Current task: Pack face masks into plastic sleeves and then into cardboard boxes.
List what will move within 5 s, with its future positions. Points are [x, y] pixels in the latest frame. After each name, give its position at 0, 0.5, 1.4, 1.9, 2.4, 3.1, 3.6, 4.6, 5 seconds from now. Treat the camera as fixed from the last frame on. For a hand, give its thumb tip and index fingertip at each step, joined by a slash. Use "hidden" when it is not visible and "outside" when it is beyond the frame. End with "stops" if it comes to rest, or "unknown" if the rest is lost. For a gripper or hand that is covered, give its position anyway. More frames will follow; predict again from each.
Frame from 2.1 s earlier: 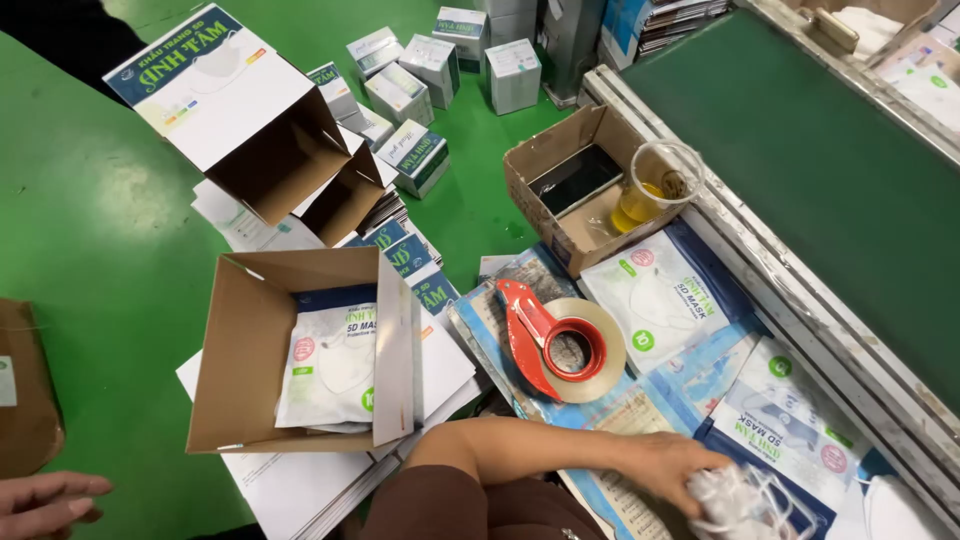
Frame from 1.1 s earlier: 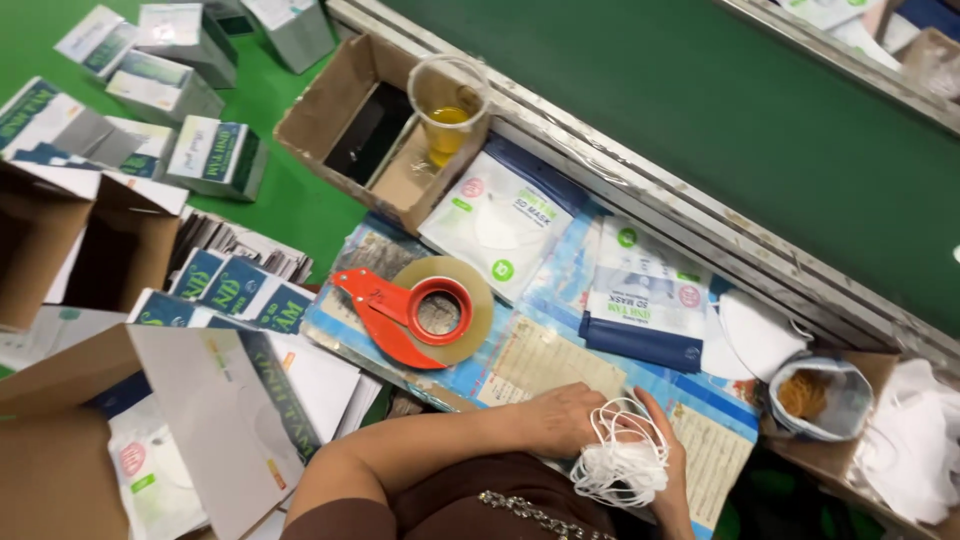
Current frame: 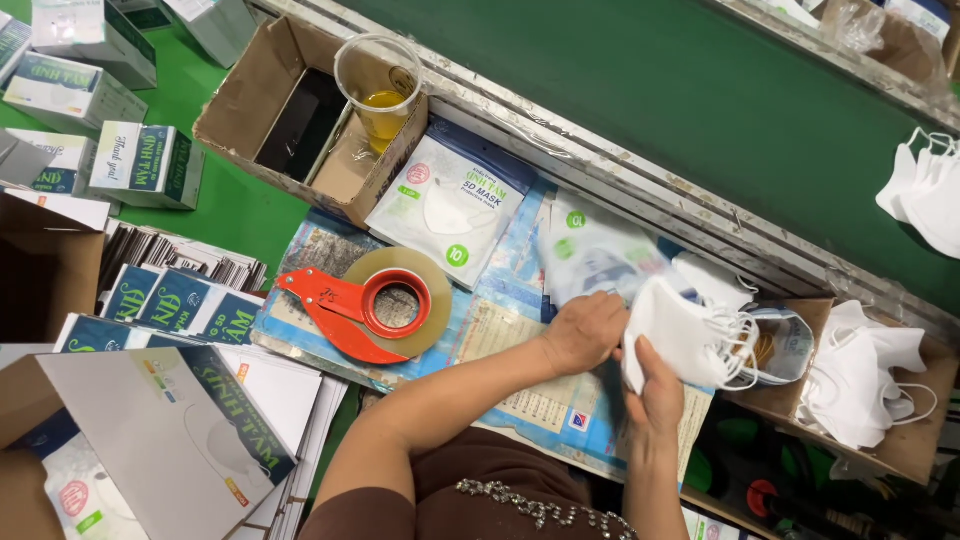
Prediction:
stack of white face masks: [687, 333] [718, 393] [606, 403] hidden hidden hidden hidden hidden hidden
plastic mask sleeve with blue top: [606, 270] [616, 302] [575, 418] [589, 410] [605, 389] [613, 365] [463, 196] [488, 193] [488, 193]
left hand: [614, 328]/[613, 322] [639, 377]/[626, 360] [620, 410]/[630, 371] [637, 401]/[626, 382] [621, 352]/[612, 344] [574, 359]/[567, 320] [447, 198]/[420, 150] unknown
right hand: [645, 345]/[648, 329] [660, 376]/[656, 358] [602, 414]/[597, 393] [629, 401]/[632, 400] [629, 410]/[625, 409] [663, 410]/[652, 407] [608, 383]/[605, 371] [764, 182]/[793, 174] [774, 186]/[800, 179]

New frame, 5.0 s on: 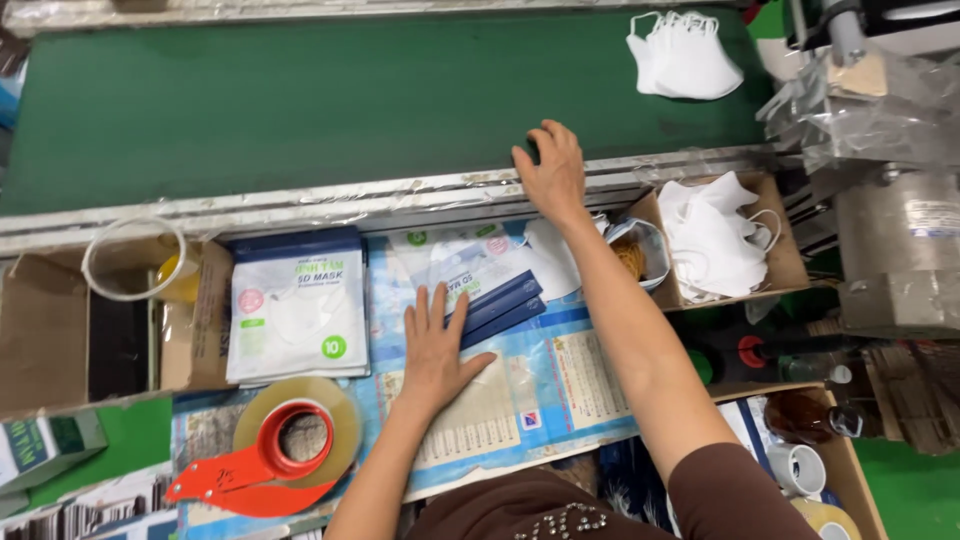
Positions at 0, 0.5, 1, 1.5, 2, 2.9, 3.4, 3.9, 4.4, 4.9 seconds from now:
stack of white face masks: [682, 58] [682, 58] [682, 58] [682, 58] [596, 39] [521, 364] [520, 387] [567, 468] [592, 350] [582, 351]
left hand: [495, 356]/[465, 295] [494, 342]/[457, 290] [488, 334]/[452, 288] [475, 326]/[443, 288] [462, 324]/[430, 290] [508, 395]/[499, 355] [509, 449]/[505, 393] [536, 459]/[548, 433] [486, 326]/[488, 322] [486, 314]/[488, 305]
right hand: [518, 149]/[533, 132] [520, 151]/[534, 132] [523, 147]/[540, 125] [507, 143]/[515, 91] [567, 84]/[586, 53] [552, 410]/[546, 368] [549, 429]/[540, 392] [546, 444]/[534, 393] [559, 365]/[551, 351] [551, 370]/[548, 349]

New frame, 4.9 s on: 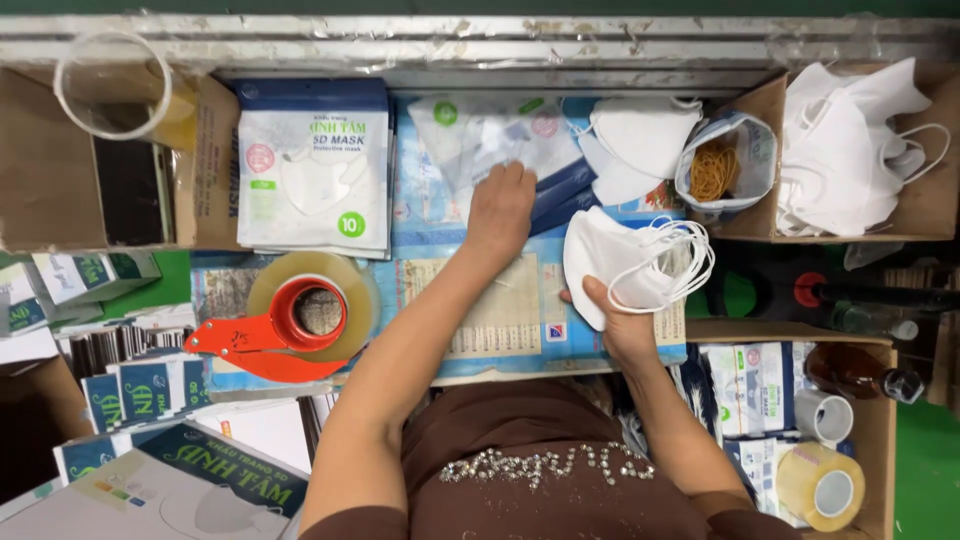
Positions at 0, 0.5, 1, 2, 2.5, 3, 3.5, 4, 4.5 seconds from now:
stack of white face masks: [630, 264] [599, 278] [602, 311] hidden hidden hidden hidden hidden hidden
plastic mask sleeve with blue top: [513, 162] [514, 187] [533, 267] [574, 343] [547, 323] [545, 310] [559, 285] [311, 176] [294, 168]
left hand: [526, 201]/[530, 190] [536, 229]/[532, 221] [580, 319]/[573, 295] [593, 344]/[590, 324] [583, 316]/[569, 309] [562, 294]/[551, 286] [521, 252]/[508, 230] [303, 187]/[235, 158] [388, 210]/[330, 147]
right hand: [588, 279]/[590, 253] [574, 274]/[572, 245] [572, 313]/[578, 283] [575, 323]/[604, 261] [593, 318]/[587, 301] [583, 320]/[585, 315] [637, 297]/[626, 295] [559, 307]/[558, 298] [556, 162]/[562, 145]

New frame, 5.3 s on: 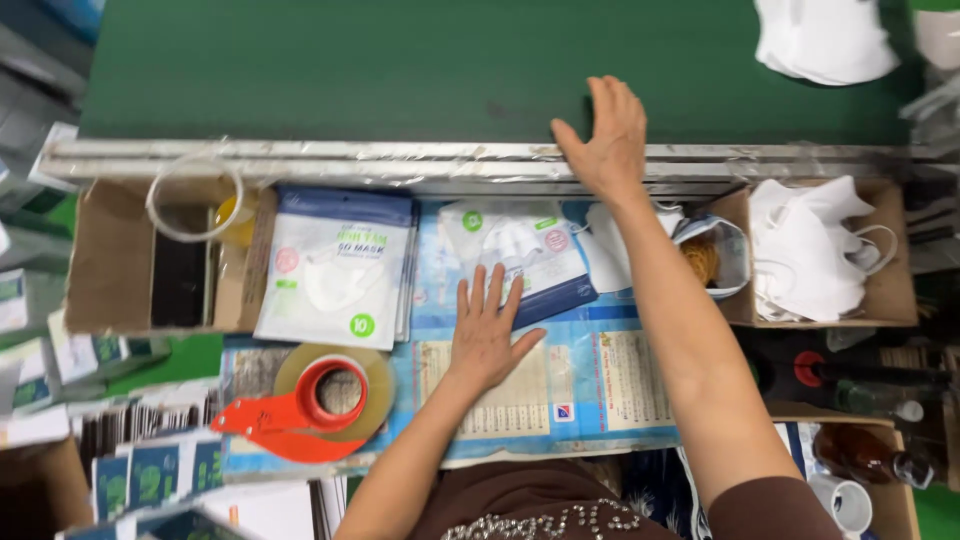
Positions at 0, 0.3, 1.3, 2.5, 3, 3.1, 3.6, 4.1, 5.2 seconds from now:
stack of white face masks: [822, 37] [822, 37] [822, 37] [575, 125] [534, 353] [527, 343] [528, 391] [553, 434] [627, 333]
plastic mask sleeve with blue top: [519, 260] [519, 260] [519, 260] [519, 260] [519, 260] [519, 260] [519, 260] [519, 260] [538, 269]
left hand: [541, 334]/[516, 279] [551, 326]/[527, 275] [550, 319]/[521, 271] [539, 317]/[508, 268] [533, 380]/[519, 324] [536, 390]/[515, 326] [518, 437]/[531, 387] [545, 437]/[553, 396] [550, 329]/[552, 321]
right hand: [557, 126]/[592, 80] [570, 119]/[606, 76] [580, 113]/[613, 74] [622, 157]/[623, 121] [558, 386]/[567, 319] [537, 396]/[544, 333] [553, 426]/[549, 388] [556, 423]/[554, 375] [593, 353]/[591, 329]

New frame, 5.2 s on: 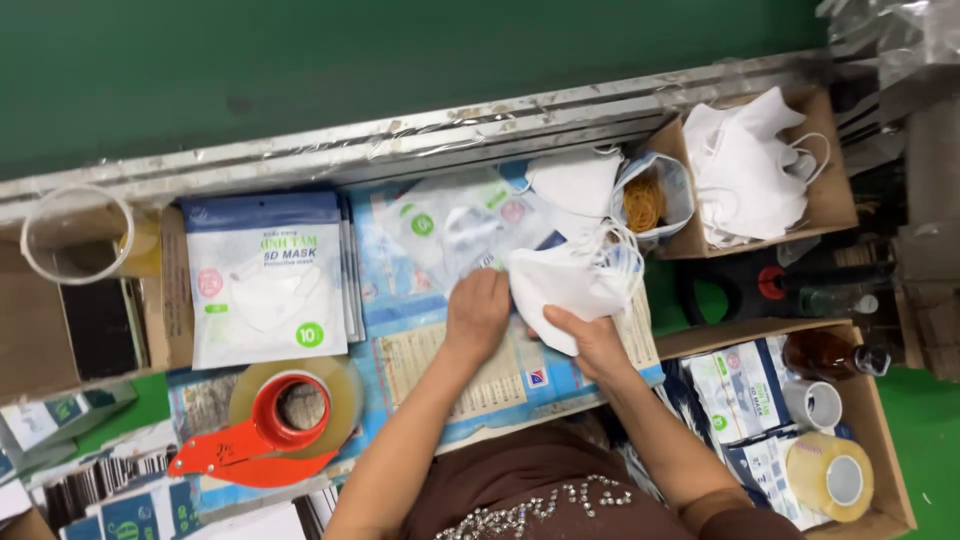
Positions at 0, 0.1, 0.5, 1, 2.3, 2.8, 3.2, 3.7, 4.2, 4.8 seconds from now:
stack of white face masks: [570, 285] [566, 282] [571, 295] [571, 368] hidden hidden hidden hidden hidden hidden
plastic mask sleeve with blue top: [477, 228] [478, 251] [465, 273] [504, 352] [523, 377] [517, 368] [495, 352] [255, 254] [248, 270] [248, 270]
stack of white face masks: hidden hidden hidden hidden hidden hidden hidden hidden outside [489, 229]
plastic mask sleeve with blue top: hidden hidden hidden [416, 206] [416, 206] [416, 206] [416, 206] [416, 206] [443, 193] hidden
left hand: [501, 288]/[502, 280] [508, 297]/[508, 292] [523, 310]/[517, 311] [554, 384]/[544, 367] [526, 369]/[522, 360] [498, 353]/[485, 353] [459, 330]/[441, 316] [285, 268]/[206, 240] [495, 270]/[453, 224] [480, 279]/[435, 231]
right hand: [547, 305]/[544, 280] [542, 305]/[539, 278] [545, 314]/[539, 293] [539, 370]/[537, 332] [529, 380]/[532, 363] [539, 377]/[541, 374] [560, 340]/[552, 342] [506, 309]/[504, 281] outside [552, 242]/[542, 192]

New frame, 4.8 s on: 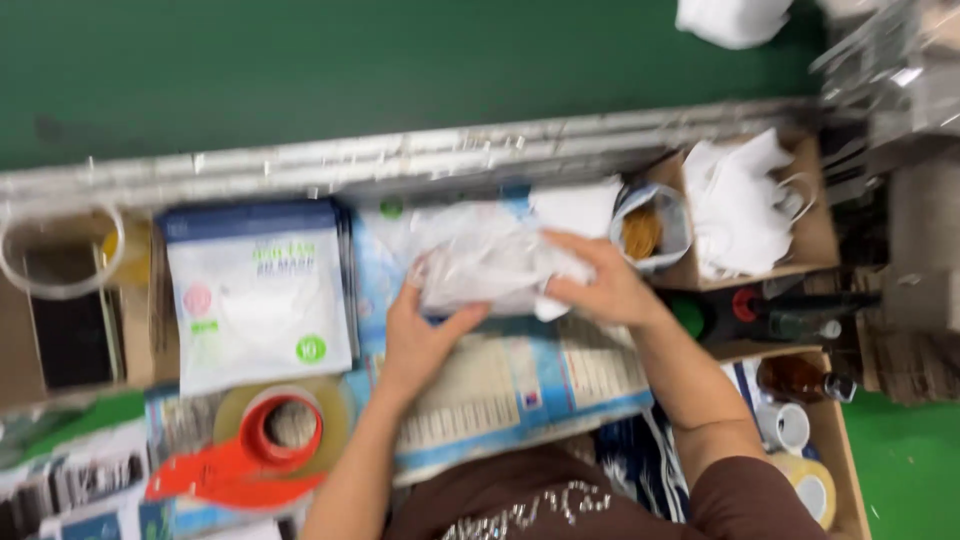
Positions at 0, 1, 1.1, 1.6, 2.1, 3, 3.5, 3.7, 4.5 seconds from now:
stack of white face masks: [495, 267] [497, 401] [520, 406] [508, 405] [503, 420] [554, 311] [541, 312] [539, 313] [552, 341]
plastic mask sleeve with blue top: hidden [440, 263] [440, 263] [440, 263] [440, 263] [435, 247] [426, 244] [426, 238] [454, 282]
left hand: [482, 314]/[438, 265] [475, 435]/[476, 389] [475, 459]/[481, 383] [474, 427]/[480, 382] [501, 434]/[496, 391] [458, 301]/[460, 289] [464, 285]/[461, 278] [461, 280]/[455, 275] [484, 334]/[477, 320]
right hand: [553, 280]/[544, 232] [523, 424]/[517, 397] [543, 438]/[535, 391] [528, 425]/[523, 372] [513, 420]/[508, 386] [522, 323]/[511, 308] [513, 336]/[505, 330] [512, 335]/[505, 335] [532, 351]/[527, 326]

